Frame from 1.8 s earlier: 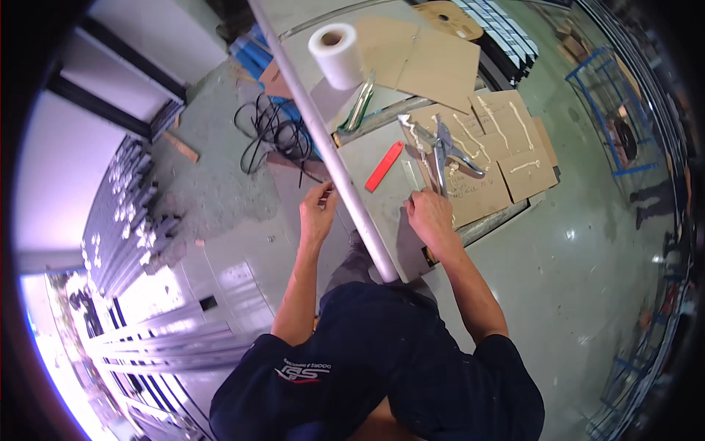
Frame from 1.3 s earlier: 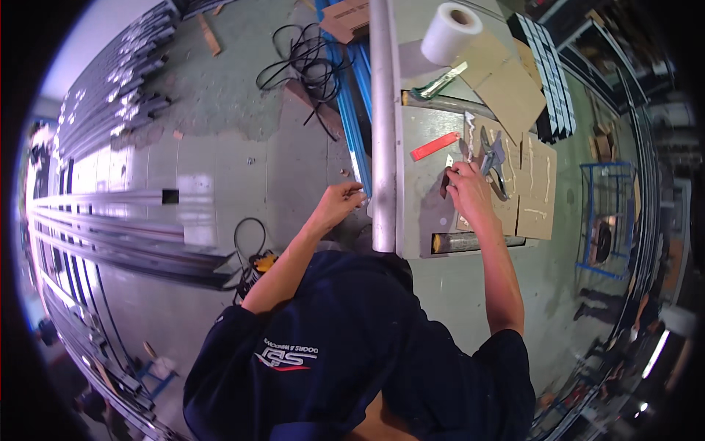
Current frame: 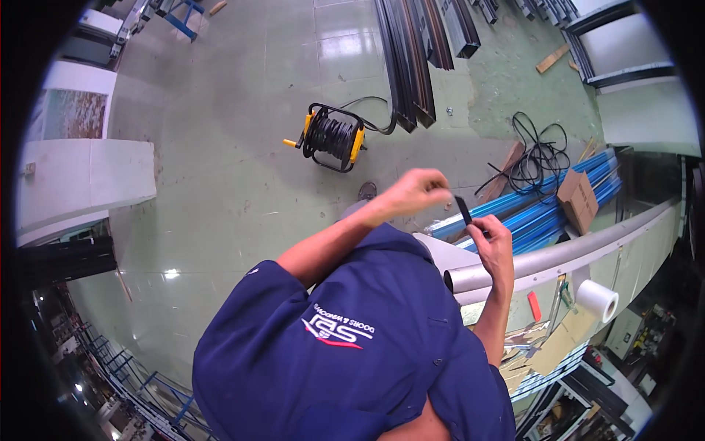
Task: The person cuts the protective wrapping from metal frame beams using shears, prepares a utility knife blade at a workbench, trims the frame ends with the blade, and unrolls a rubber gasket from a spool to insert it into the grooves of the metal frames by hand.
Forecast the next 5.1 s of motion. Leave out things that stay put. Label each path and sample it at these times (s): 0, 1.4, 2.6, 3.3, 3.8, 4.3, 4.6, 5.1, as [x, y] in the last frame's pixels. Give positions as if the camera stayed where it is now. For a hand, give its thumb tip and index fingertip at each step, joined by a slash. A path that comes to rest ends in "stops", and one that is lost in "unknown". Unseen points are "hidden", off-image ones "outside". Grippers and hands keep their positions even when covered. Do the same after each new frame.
utility knife blade: [464, 211] [415, 113] [418, 111] [409, 113] [403, 113] stops
black rubber gasket strip: [372, 99] [356, 121] [360, 142] [348, 140] [357, 134] stops
left hand: [445, 193]/[443, 189] [405, 121]/[404, 121] [409, 125]/[403, 122] [404, 122]/[401, 122] stops
right hand: [471, 228]/[473, 224] [421, 112]/[422, 109] [419, 103]/[415, 101] [412, 109]/[413, 106] stops

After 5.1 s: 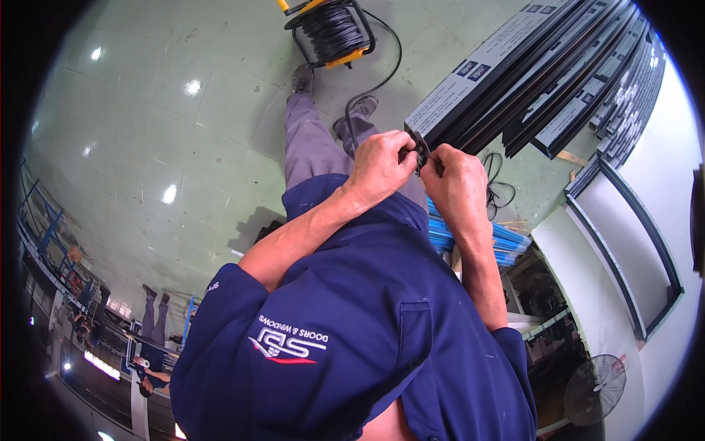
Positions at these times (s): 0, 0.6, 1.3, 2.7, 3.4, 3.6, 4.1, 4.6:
utility knife blade: [424, 147] [423, 144] [423, 147] [425, 158] [421, 148] [420, 146] [420, 148] [418, 191]
black rubber gasket strip: [349, 108] [351, 108] [349, 107] [356, 111] [352, 109] [355, 114] [354, 113] [383, 105]
left hand: [413, 153]/[409, 148] [412, 153]/[409, 147] [414, 149]/[409, 147] [414, 148]/[409, 146] [412, 146]/[407, 145] [411, 146]/[407, 146] [412, 146]/[407, 146] [364, 125]/[364, 127]
right hand: [434, 163]/[438, 167] [432, 160]/[435, 166] [429, 167]/[435, 170] [432, 179]/[438, 183] [427, 163]/[433, 168] [426, 161]/[433, 170] [425, 163]/[430, 171] [429, 211]/[432, 210]

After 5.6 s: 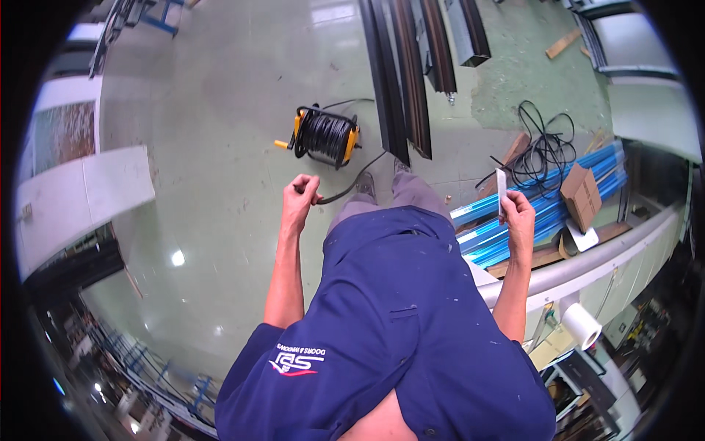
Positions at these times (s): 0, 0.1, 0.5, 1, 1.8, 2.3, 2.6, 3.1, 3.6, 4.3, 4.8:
utility knife blade: [501, 190] [519, 205] [519, 314] [492, 338] hidden hidden hidden hidden hidden hidden hidden
black rubber gasket strip: [350, 187] [350, 189] [376, 185] [371, 186] [377, 171] [367, 164] [391, 153] [356, 174] [369, 192] [432, 134] [472, 111]
long black mitred metal beam: [382, 72] [382, 72] [382, 72] [382, 72] [375, 42] [367, 30] [358, 34] [348, 27] [347, 15] stops
long dark grooved metal beam: [436, 44] [436, 44] [436, 44] [436, 44] [436, 44] [436, 44] [436, 44] outside outside outside outside
long dark rectangular metal beam: [467, 30] [467, 30] [467, 30] [467, 30] [467, 30] [467, 30] [467, 30] [467, 30] [467, 30] [467, 30] outside
left hand: [317, 178]/[319, 185] [316, 182]/[317, 183] [330, 150]/[333, 159] [343, 148]/[342, 152] [389, 119]/[368, 112] [378, 125]/[368, 124] [358, 125]/[354, 130] [338, 148]/[345, 149] [320, 183]/[335, 185] [449, 167]/[443, 170] [450, 86]/[421, 77]
right hand: [506, 197]/[503, 196] [520, 213]/[517, 210] [527, 311]/[529, 308] [491, 339]/[490, 340] [488, 190]/[484, 180] [473, 130]/[467, 123] [487, 114]/[477, 113] [427, 62]/[433, 60] [427, 60]/[428, 60] [457, 93]/[451, 99] [467, 39]/[460, 46]

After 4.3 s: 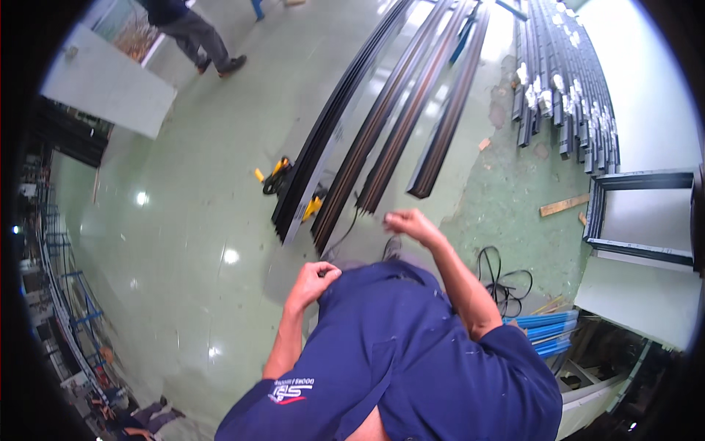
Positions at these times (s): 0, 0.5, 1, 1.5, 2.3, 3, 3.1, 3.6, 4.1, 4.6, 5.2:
black rubber gasket strip: [343, 238] [387, 236] [378, 233] [381, 232] [385, 231] [386, 224] [385, 225] [374, 218] [368, 214] stops
long dark grooved metal beam: [412, 108] [438, 64] [439, 58] [426, 106] [436, 108] [440, 105] [438, 105] [443, 91] stops
long dark rectangular metal beam: [454, 105] [473, 69] [472, 66] [467, 107] [472, 107] [477, 95] stops
left hand: [339, 271]/[337, 271] [379, 206]/[357, 188] [378, 201]/[359, 185] [398, 203]/[380, 191] [370, 198]/[383, 195] [383, 207]/[387, 211] [385, 209]/[386, 212] [378, 216]/[377, 209] stops
right hand: [389, 215]/[388, 217] [429, 170]/[429, 173] [417, 169]/[429, 166] [438, 174]/[439, 168] [456, 181]/[454, 181] [409, 236]/[405, 197] [407, 238]/[403, 198] [400, 250]/[396, 207] [395, 251]/[396, 207] unknown

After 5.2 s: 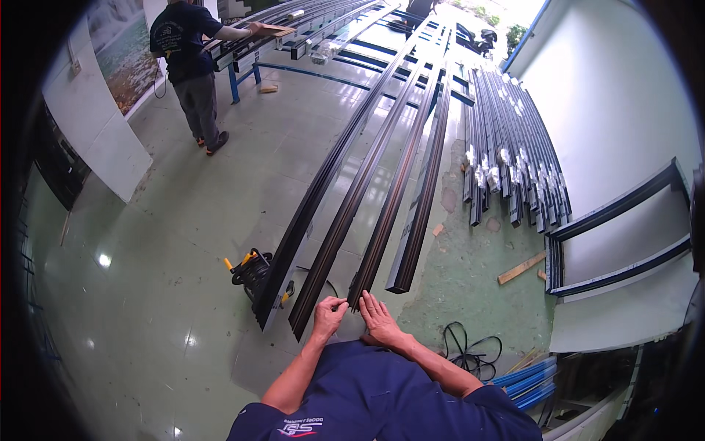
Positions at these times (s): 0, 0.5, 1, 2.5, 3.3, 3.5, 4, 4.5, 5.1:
black rubber gasket strip: [337, 304] [337, 303] [337, 303] [298, 338] [386, 321] [400, 288] [304, 312] [256, 364] [325, 325]
black and yellow gasket spool: [258, 278] [258, 278] [258, 278] [258, 278] [258, 278] [258, 278] [258, 278] [258, 278] [270, 296]
left hand: [347, 304]/[346, 298] [347, 304]/[345, 298] [347, 304]/[346, 298] [276, 325]/[306, 328] [262, 376]/[256, 373] [263, 367]/[258, 369] [264, 379]/[258, 389] [230, 337]/[236, 330] [298, 298]/[295, 301]

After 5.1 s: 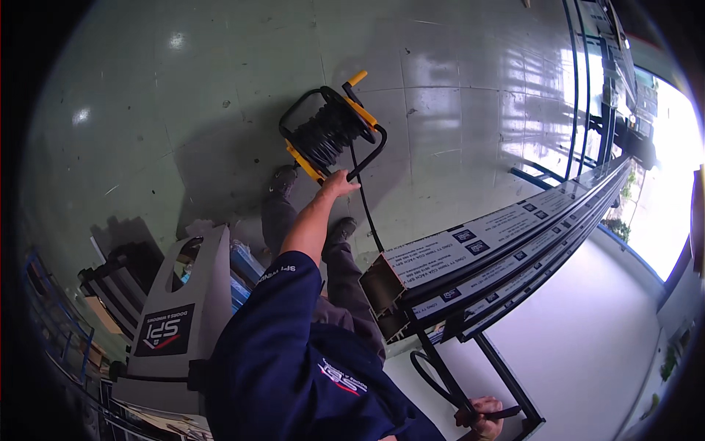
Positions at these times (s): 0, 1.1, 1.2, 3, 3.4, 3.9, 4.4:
black rubber gasket strip: [424, 342] [379, 340] [380, 329] outside outside [452, 347] outside
black and yellow gasket spool: [329, 135] [206, 205] [214, 199] stops
left hand: [360, 184]/[348, 173] [247, 203]/[233, 197] [241, 198]/[233, 197] [266, 280]/[236, 307] outside [279, 304]/[264, 300] outside
right hand: [474, 416]/[466, 410] outside/[493, 428] outside/[501, 428] outside outside unknown

